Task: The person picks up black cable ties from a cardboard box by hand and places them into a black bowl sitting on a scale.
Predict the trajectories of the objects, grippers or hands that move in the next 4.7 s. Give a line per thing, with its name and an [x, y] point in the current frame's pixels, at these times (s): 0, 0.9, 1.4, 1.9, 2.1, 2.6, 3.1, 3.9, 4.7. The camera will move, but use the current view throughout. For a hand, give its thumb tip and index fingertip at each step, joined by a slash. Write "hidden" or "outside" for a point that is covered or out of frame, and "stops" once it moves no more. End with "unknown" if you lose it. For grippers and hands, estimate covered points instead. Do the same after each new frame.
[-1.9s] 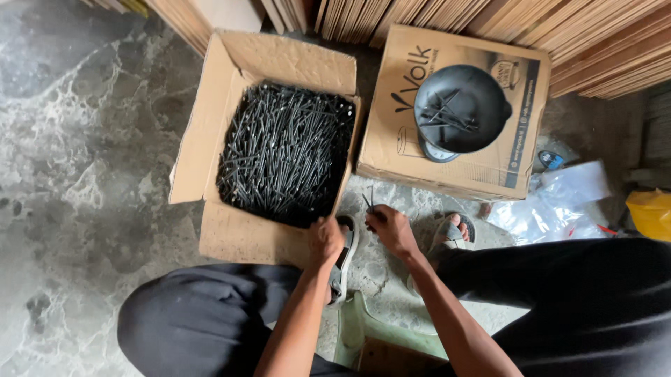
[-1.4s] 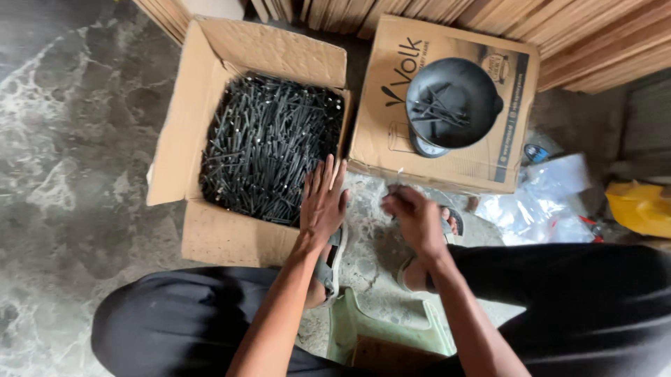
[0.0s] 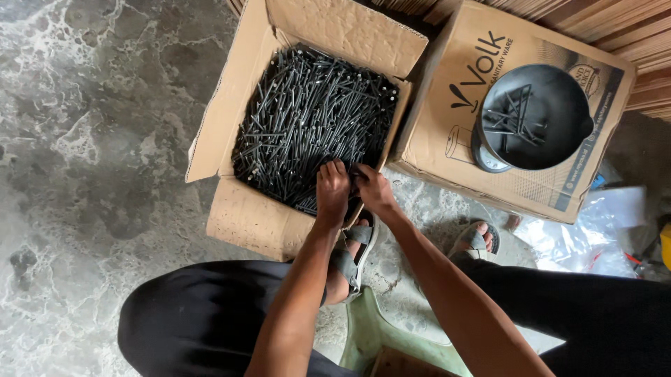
small bunch of black cable ties: [355, 173] [385, 194] [408, 193] [556, 115] [529, 107] [535, 97] [527, 105] hidden hidden
left hand: [337, 169]/[334, 166] [351, 152]/[352, 149] [409, 170]/[409, 167] [440, 172]/[437, 172] [427, 170]/[424, 175] [418, 171]/[413, 175] [410, 175]/[410, 181] [342, 157]/[340, 153] [358, 178]/[354, 175]
right hand: [354, 179]/[350, 169] [382, 193]/[380, 198] [411, 182]/[407, 183] [547, 114]/[547, 122] [528, 109]/[531, 117] [536, 111]/[541, 107] [532, 114]/[542, 104] [355, 184]/[353, 177] [365, 164]/[366, 165]

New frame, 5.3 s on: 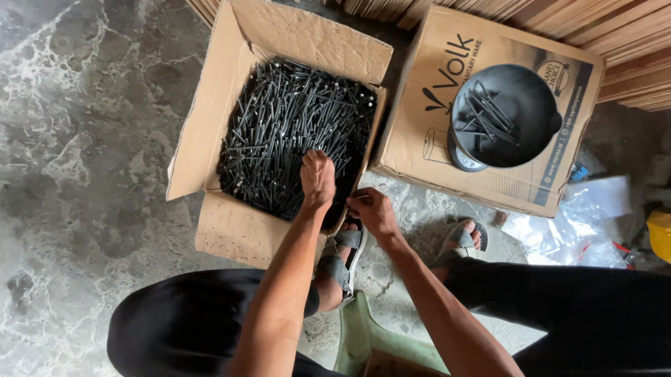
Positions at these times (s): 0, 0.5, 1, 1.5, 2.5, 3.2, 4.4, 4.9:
small bunch of black cable ties: [353, 204] [369, 174] [421, 185] [495, 123] hidden hidden hidden hidden
small bunch of black cable ties: hidden hidden hidden hidden hidden [360, 207] [397, 204] [502, 122]
left hand: [320, 158]/[321, 164] [361, 179]/[361, 180] [400, 194]/[402, 165] [421, 225]/[430, 206] [335, 195]/[328, 182] [334, 189]/[333, 190] [405, 177]/[397, 171] [416, 200]/[415, 196]
right hand: [345, 201]/[350, 196] [368, 175]/[371, 172] [418, 195]/[418, 190] [494, 132]/[494, 126] [352, 198]/[349, 190] [359, 208]/[356, 199] [395, 200]/[393, 198] [498, 129]/[505, 131]

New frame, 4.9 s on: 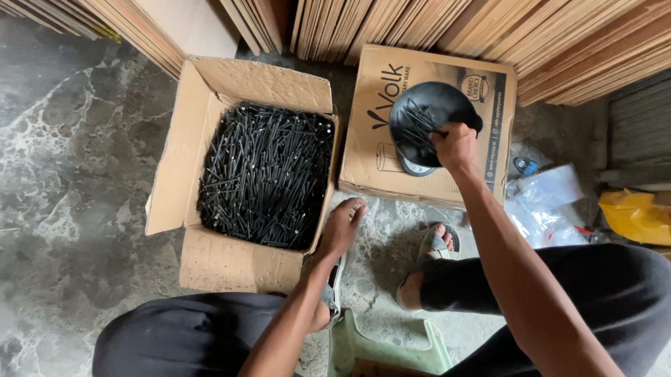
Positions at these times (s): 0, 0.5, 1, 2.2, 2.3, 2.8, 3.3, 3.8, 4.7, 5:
small bunch of black cable ties: hidden hidden hidden [306, 194] [312, 196] [359, 212] [439, 132] [415, 138] hidden hidden
left hand: [366, 206]/[367, 202] [302, 200]/[304, 198] [302, 199]/[293, 188] [300, 200]/[300, 199] [313, 210]/[314, 204] [333, 210]/[331, 189] [370, 220]/[375, 201] [363, 227]/[365, 210] [281, 233]/[278, 217] [281, 235]/[277, 218]
right hand: [431, 136]/[437, 137] [326, 209]/[324, 204] [310, 203]/[311, 194] [314, 190]/[318, 194] [309, 194]/[310, 196] [351, 201]/[349, 203] [430, 139]/[437, 135] [392, 167]/[392, 164] [291, 221]/[295, 219] [290, 219]/[293, 218]

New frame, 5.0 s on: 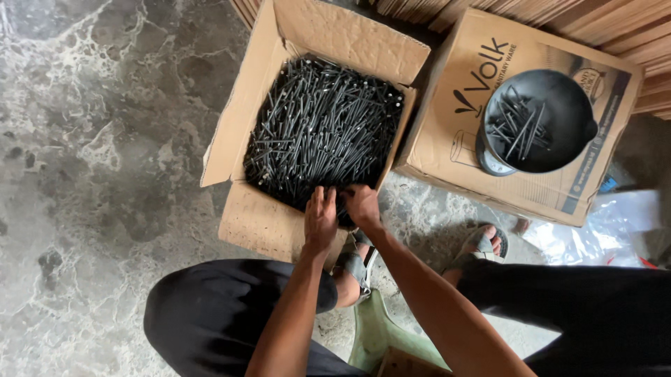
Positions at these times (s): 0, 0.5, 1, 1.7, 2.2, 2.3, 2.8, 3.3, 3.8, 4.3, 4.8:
small bunch of black cable ties: [344, 194] [351, 195] [389, 188] [437, 203] [540, 135] [537, 135] hidden hidden hidden hidden hidden
small bunch of black cable ties: hidden hidden hidden hidden hidden hidden [398, 205] [420, 203] [537, 172] [510, 126] hidden
left hand: [332, 207]/[332, 189] [330, 203]/[334, 189] [344, 196]/[337, 188] [365, 176]/[352, 180] [375, 178]/[364, 181] [378, 177]/[367, 179] [401, 201]/[395, 191] [388, 216]/[399, 199] [352, 188]/[346, 180] [333, 183]/[331, 179] [337, 177]/[333, 177]
right hand: [342, 191]/[344, 191] [343, 193]/[346, 191] [398, 182]/[398, 178] [454, 203]/[450, 206] [568, 132]/[565, 131] [558, 130]/[554, 131] [406, 198]/[389, 212] [420, 186]/[417, 197] [542, 157]/[542, 155] [507, 132]/[513, 121] [428, 186]/[430, 188]

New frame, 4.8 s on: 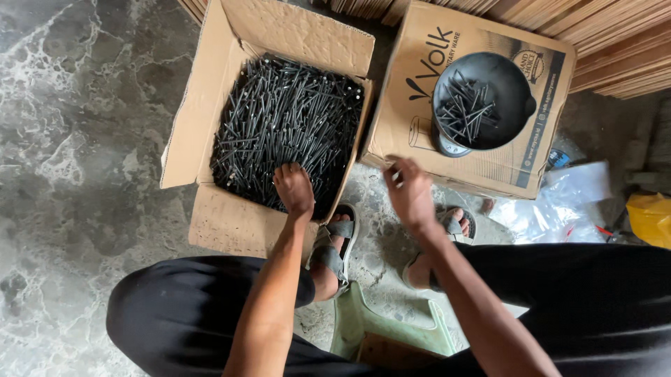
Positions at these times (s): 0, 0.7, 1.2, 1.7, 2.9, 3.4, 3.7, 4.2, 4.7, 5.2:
small bunch of black cable ties: hidden [344, 159] [369, 160] [498, 106] hidden hidden hidden hidden hidden hidden
small bunch of black cable ties: hidden hidden hidden hidden hidden hidden [340, 175] [358, 196] [372, 196] [486, 120]
left hand: [302, 171]/[297, 172] [337, 171]/[333, 176] [339, 177]/[332, 174] [303, 176]/[298, 171] [295, 168]/[296, 174] [312, 175]/[310, 175] [340, 188]/[331, 186] [326, 165]/[327, 156] [325, 161]/[325, 165] [325, 158]/[323, 159]
right hand: [380, 169]/[382, 171] [341, 168]/[342, 171] [365, 164]/[367, 168] [491, 102]/[493, 106] [358, 201]/[358, 201] [347, 187]/[349, 187] [340, 166]/[341, 177] [351, 196]/[353, 201] [366, 195]/[366, 199] [485, 111]/[480, 122]

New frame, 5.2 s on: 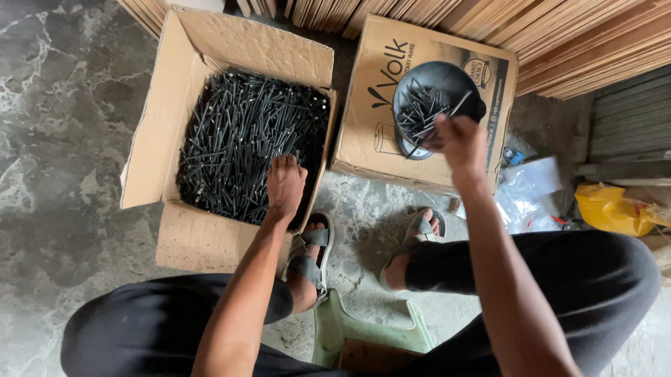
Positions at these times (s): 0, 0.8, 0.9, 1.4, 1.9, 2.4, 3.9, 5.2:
small bunch of black cable ties: hidden [330, 183] [324, 189] [342, 207] [343, 193] [323, 176] hidden hidden
left hand: [295, 168]/[293, 169] [329, 176]/[332, 174] [325, 182]/[328, 180] [284, 169]/[281, 167] [287, 175]/[285, 173] [318, 189]/[324, 184] [298, 184]/[289, 182] [291, 175]/[289, 174]
right hand: [439, 116]/[435, 126] [332, 191]/[328, 187] [324, 196]/[325, 192] [339, 215]/[342, 215] [339, 201]/[341, 199] [320, 179]/[322, 179] [326, 202]/[327, 198] [325, 209]/[326, 206]

